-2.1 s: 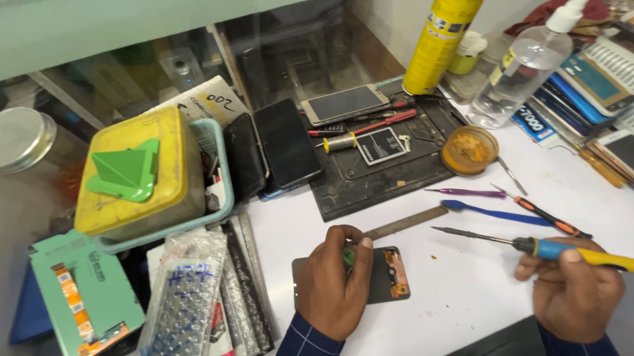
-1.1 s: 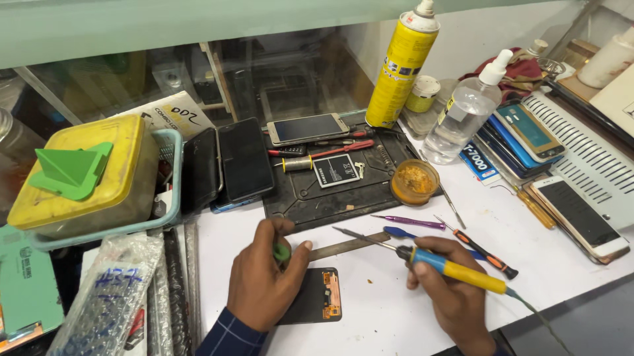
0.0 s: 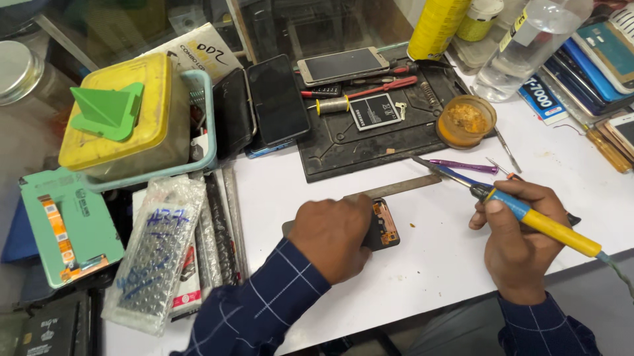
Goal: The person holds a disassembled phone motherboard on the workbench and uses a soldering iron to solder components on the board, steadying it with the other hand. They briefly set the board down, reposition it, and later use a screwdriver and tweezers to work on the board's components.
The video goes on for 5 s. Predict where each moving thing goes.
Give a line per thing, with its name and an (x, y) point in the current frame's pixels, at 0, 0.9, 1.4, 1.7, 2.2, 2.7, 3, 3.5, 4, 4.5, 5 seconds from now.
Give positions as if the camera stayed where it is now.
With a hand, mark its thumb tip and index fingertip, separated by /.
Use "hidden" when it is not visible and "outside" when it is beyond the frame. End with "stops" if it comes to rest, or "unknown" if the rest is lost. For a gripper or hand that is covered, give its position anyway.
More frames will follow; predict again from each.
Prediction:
yellow and blue soldering iron: (509, 205) (516, 208) (513, 211) (511, 211) (518, 195) (526, 214) (534, 208) (533, 202) stops
black phone display panel with copper flex board: (369, 229) (338, 237) (352, 228) (365, 204) (391, 204) stops
small green wire spool: hidden hidden hidden hidden (371, 174) (376, 184) (375, 181) (379, 186) stops
left hand: (365, 256)/(359, 213) (274, 285)/(268, 270) (337, 257)/(314, 220) (353, 233)/(325, 205) (383, 189)/(374, 156) (388, 197)/(382, 171) (382, 195)/(379, 172) (384, 200)/(385, 176) stops
right hand: (494, 203)/(501, 191) (502, 205)/(509, 192) (498, 207)/(507, 192) (494, 208)/(506, 191) (507, 196)/(511, 178) (516, 209)/(518, 199) (532, 199)/(523, 203) (540, 192)/(522, 200) stops

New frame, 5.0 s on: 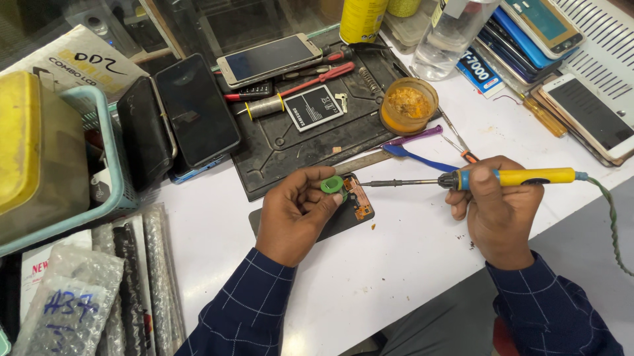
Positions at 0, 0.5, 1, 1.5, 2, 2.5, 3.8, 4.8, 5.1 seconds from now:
yellow and blue soldering iron: (478, 179) (481, 179) (475, 168) (472, 169) (477, 166) (453, 180) (440, 209) (441, 215) (452, 197)
left hand: (339, 200)/(334, 174) (339, 200)/(335, 174) (341, 201)/(337, 174) (341, 202)/(336, 176) (340, 199)/(334, 174) (333, 191)/(323, 169) stops
right hand: (482, 170)/(465, 177) (487, 168)/(466, 178) (484, 153)/(457, 172) (482, 151)/(455, 174) (486, 151)/(461, 167) (444, 180)/(448, 169) (425, 200)/(441, 193) (429, 202)/(443, 197) (435, 189)/(446, 185)

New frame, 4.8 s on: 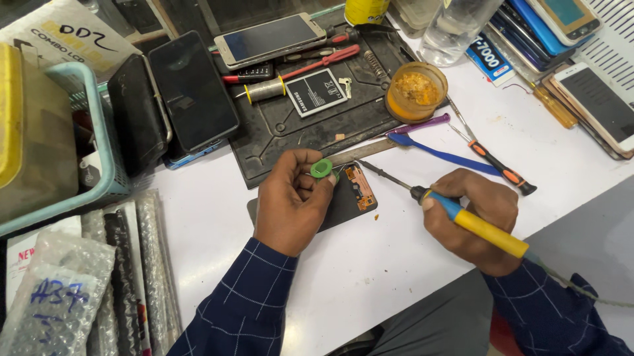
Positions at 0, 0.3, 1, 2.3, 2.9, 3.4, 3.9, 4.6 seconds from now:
yellow and blue soldering iron: (445, 206) (457, 187) (483, 156) (477, 153) stops
small green wire spool: (321, 168) (321, 167) (326, 165) (334, 169) (334, 169) (335, 170) (335, 170) (331, 166)
left hand: (332, 178)/(321, 159) (333, 179)/(321, 156) (338, 177)/(329, 154) (345, 182)/(337, 160) (345, 182)/(337, 160) (346, 182)/(339, 163) (347, 181)/(340, 162) (342, 178)/(334, 158)
right hand: (433, 192)/(447, 188) (439, 179)/(451, 175) (493, 136)/(475, 155) (492, 130)/(461, 154) stops

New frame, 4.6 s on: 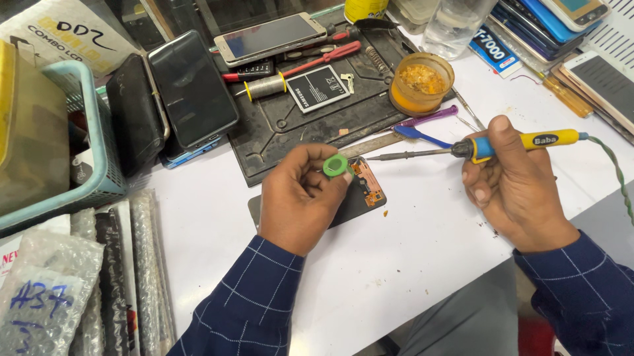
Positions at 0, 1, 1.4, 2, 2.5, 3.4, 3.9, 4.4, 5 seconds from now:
yellow and blue soldering iron: (489, 146) (492, 178) (489, 178) (502, 179) (491, 198) (488, 201) (487, 199) (487, 198) (492, 200)
black phone display panel with copper flex board: (350, 203) (350, 203) (350, 203) (343, 197) (323, 214) stops
small green wire spool: (335, 165) (303, 159) (304, 159) (308, 185) (310, 206) stops
left hand: (347, 178)/(338, 157) (313, 165)/(309, 148) (314, 165)/(310, 150) (362, 215)/(336, 186) (339, 245)/(328, 187) stops
right hand: (507, 121)/(474, 149) (477, 169)/(473, 168) (474, 172)/(471, 167) (491, 174)/(484, 172) (479, 199)/(473, 188) (476, 202)/(471, 189) (475, 199)/(470, 188) (475, 197)/(469, 187) (479, 201)/(475, 190)

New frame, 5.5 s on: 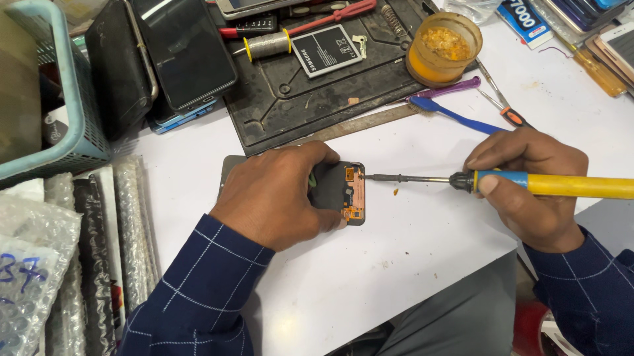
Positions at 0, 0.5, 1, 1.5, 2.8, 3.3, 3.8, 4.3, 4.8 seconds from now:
yellow and blue soldering iron: (503, 182) (505, 189) (505, 191) (496, 189) (491, 192) stops
right hand: (491, 183)/(485, 170) (487, 189)/(485, 173) (486, 193)/(484, 175) (478, 192)/(476, 171) (474, 193)/(470, 178) stops

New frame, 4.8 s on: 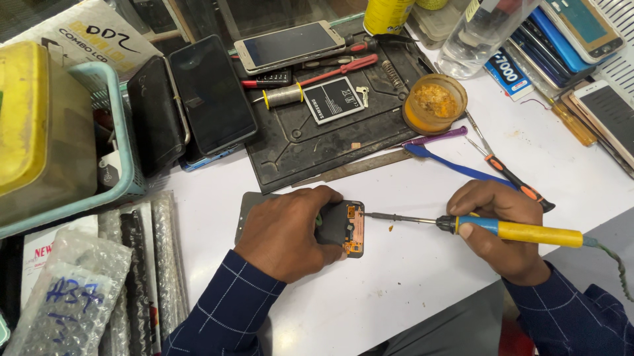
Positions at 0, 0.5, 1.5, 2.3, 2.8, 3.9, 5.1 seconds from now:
left hand: (340, 259)/(337, 202) (340, 259)/(337, 202) (339, 257)/(338, 201) (337, 247)/(331, 192) stops

